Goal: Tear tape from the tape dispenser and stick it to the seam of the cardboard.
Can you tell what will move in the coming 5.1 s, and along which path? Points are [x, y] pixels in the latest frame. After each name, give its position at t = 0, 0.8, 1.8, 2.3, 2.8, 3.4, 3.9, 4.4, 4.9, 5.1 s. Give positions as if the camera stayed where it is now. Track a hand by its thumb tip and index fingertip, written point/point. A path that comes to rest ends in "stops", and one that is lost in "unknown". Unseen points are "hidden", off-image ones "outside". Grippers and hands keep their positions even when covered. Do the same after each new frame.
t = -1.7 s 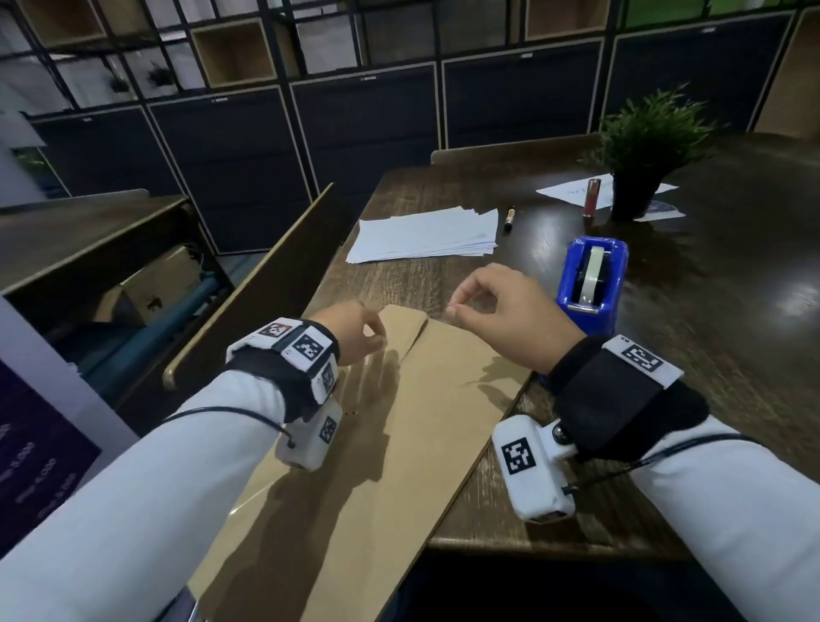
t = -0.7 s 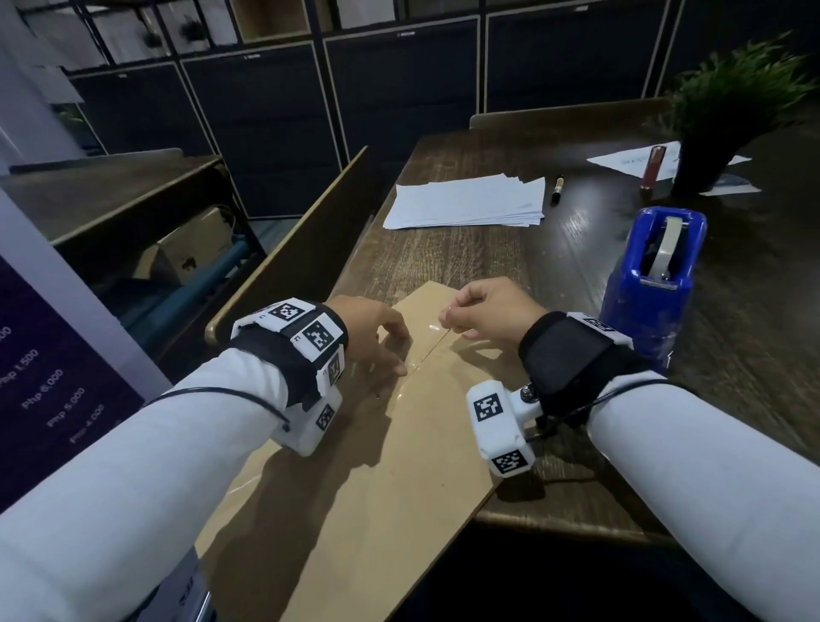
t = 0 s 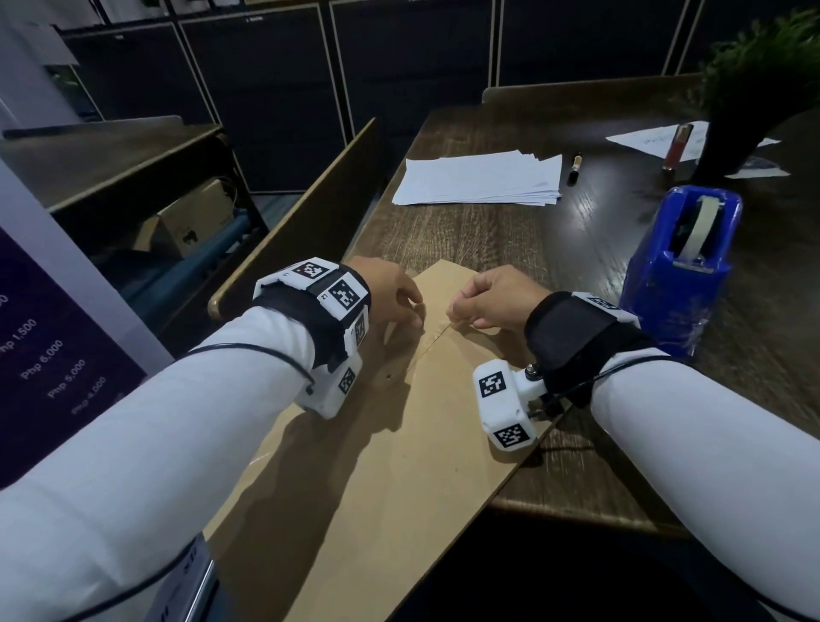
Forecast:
left hand: [426, 315]/[424, 296] [425, 317]/[416, 294] [445, 342]/[418, 308] [442, 338]/[417, 306] [435, 330]/[417, 301] [436, 345]/[422, 302] stops
right hand: [451, 314]/[453, 313] [450, 320]/[450, 320] [447, 309]/[454, 313] [446, 314]/[455, 314] [447, 318]/[469, 305] [427, 320]/[476, 313] [446, 322]/[484, 305] [445, 311]/[486, 303] [427, 331]/[479, 311] [444, 323]/[485, 310]

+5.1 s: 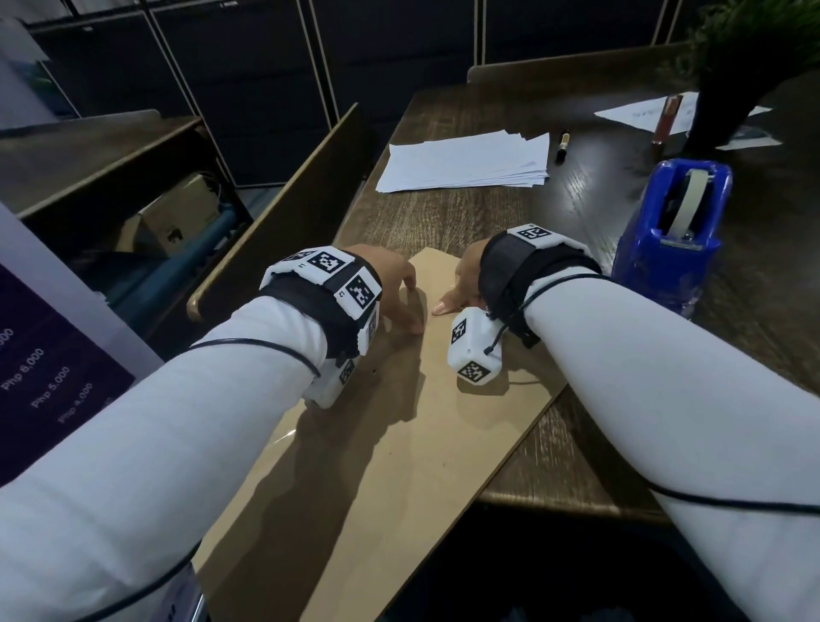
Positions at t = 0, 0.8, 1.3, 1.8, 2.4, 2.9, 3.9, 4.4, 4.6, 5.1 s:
blue tape dispenser: [674, 233] [674, 233] [674, 233] [674, 233] [672, 257] stops
clear tape strip: hidden hidden hidden hidden hidden hidden hidden [697, 236] [687, 252] [687, 254]
left hand: [421, 330]/[409, 286] [421, 331]/[408, 293] [411, 309]/[403, 285] [565, 220]/[543, 226] [674, 199]/[642, 253] [699, 199]/[672, 246] [694, 224]/[678, 243] [698, 249]/[686, 260] [685, 259]/[684, 267] [683, 261]/[684, 281]
right hand: [430, 313]/[472, 298] [423, 322]/[469, 302] [468, 289]/[480, 298] [579, 199]/[571, 195] [676, 153]/[705, 210] [673, 143]/[686, 204] [702, 122]/[696, 205] [700, 122]/[692, 192] stops

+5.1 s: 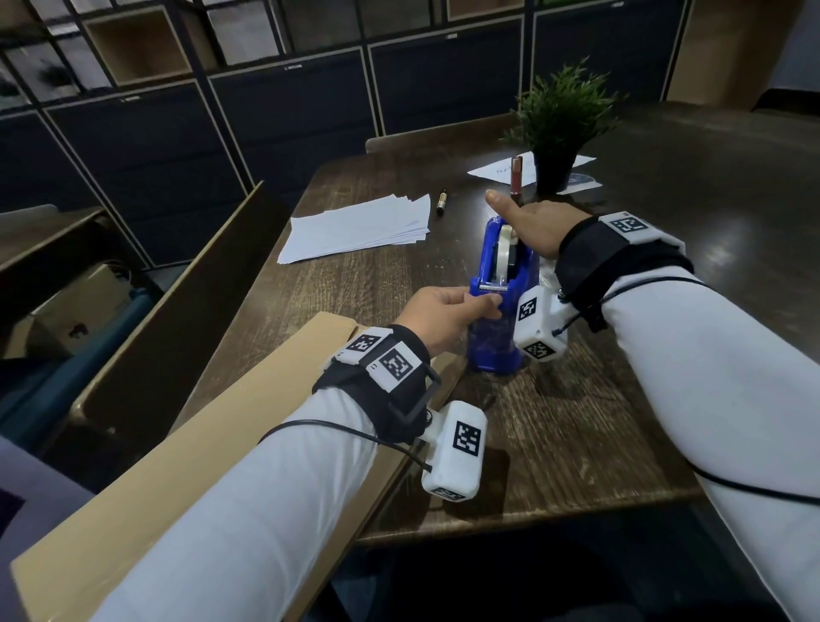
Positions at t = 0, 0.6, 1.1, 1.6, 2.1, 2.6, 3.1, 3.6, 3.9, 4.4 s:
blue tape dispenser: [501, 292] [504, 294] [499, 274] stops
clear tape strip: [495, 295] [427, 277] [360, 268] [335, 283] [326, 297] [346, 320] [336, 361] stops
left hand: [495, 300]/[496, 317] [421, 267]/[439, 299] [332, 253]/[368, 294] [312, 262]/[350, 302] [294, 292]/[319, 311] [312, 397]/[318, 364] [307, 412]/[314, 373] [303, 419]/[313, 373] [302, 417]/[316, 370] [291, 395]/[337, 359]
right hand: [488, 193]/[515, 244] [475, 206]/[502, 230] [377, 264]/[378, 275] [341, 274]/[347, 284] [332, 281]/[338, 291] [355, 308]/[357, 315] [340, 343]/[343, 351] [337, 348]/[345, 351] [337, 350]/[352, 350] [338, 350]/[354, 347]

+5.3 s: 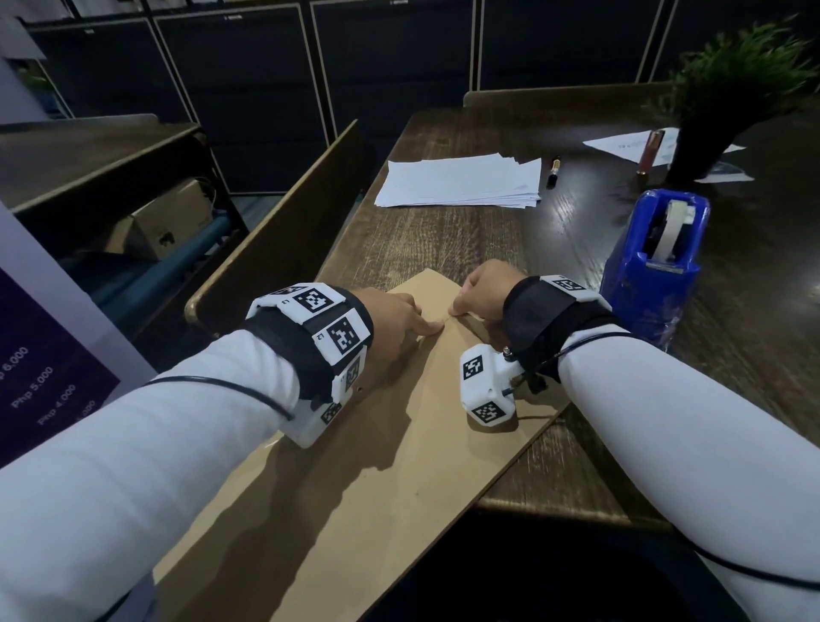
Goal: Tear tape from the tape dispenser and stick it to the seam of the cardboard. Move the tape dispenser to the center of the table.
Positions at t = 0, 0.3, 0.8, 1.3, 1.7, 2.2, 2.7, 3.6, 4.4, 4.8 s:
blue tape dispenser: [655, 263] [655, 263] [655, 263] [655, 263] [655, 263] [655, 263] [655, 263] [655, 263] [655, 263] [673, 281]
left hand: [407, 338]/[431, 318] [403, 338]/[432, 319] [395, 333]/[441, 330] [422, 334]/[457, 314] [428, 336]/[452, 321] [408, 332]/[443, 322] [427, 331]/[449, 325] [428, 346]/[437, 336] [516, 264]/[489, 264] [700, 208]/[662, 237]
right hand: [450, 306]/[464, 304] [449, 311]/[466, 309] [465, 301]/[474, 299] [445, 306]/[475, 311] [440, 309]/[479, 307] [469, 272]/[486, 298] [431, 316]/[479, 308] [467, 301]/[484, 308] [610, 243]/[660, 194] [645, 244]/[639, 269]

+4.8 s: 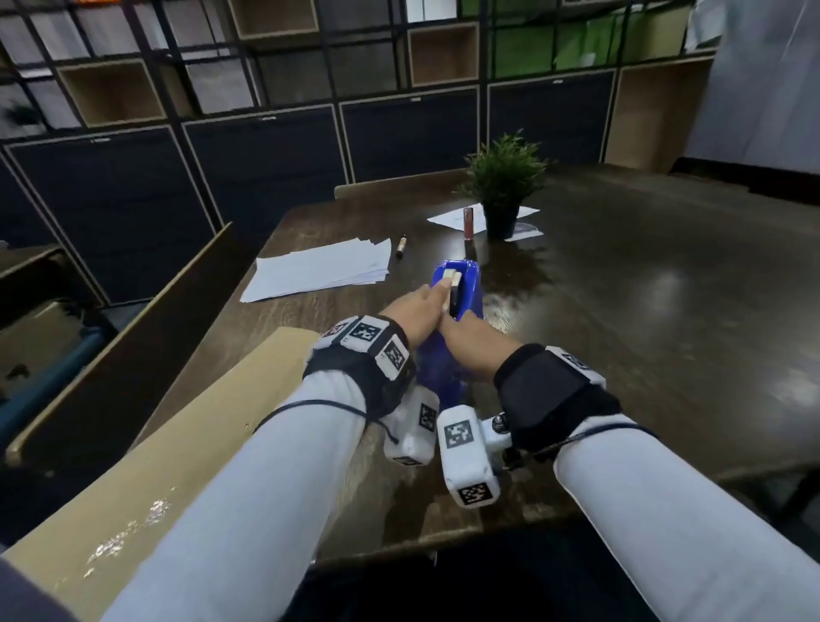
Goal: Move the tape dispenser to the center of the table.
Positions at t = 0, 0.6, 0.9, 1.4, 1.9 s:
blue tape dispenser: [448, 331] [462, 300] [463, 274] [458, 250] [457, 240]
left hand: [446, 277]/[443, 298] [468, 266]/[455, 273] [459, 259]/[460, 269] [457, 233]/[451, 253] [450, 225]/[450, 246]
right hand: [420, 308]/[442, 323] [461, 279]/[454, 306] [474, 256]/[468, 282] [458, 225]/[457, 256] [458, 218]/[459, 243]

